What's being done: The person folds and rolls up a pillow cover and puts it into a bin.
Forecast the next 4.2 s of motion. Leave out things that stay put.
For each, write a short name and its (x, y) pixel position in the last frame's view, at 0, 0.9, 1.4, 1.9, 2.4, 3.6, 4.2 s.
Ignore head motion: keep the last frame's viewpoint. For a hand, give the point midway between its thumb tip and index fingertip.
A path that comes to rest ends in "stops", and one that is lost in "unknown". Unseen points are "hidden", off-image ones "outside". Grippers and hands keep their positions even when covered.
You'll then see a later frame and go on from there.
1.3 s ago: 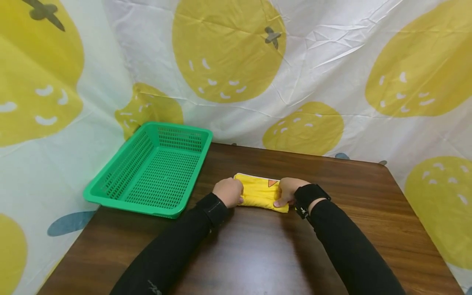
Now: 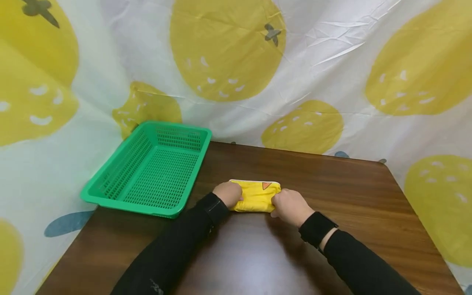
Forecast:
right hand: (268, 208) (269, 199) (269, 199) (269, 198) (266, 203) (268, 196) (268, 196)

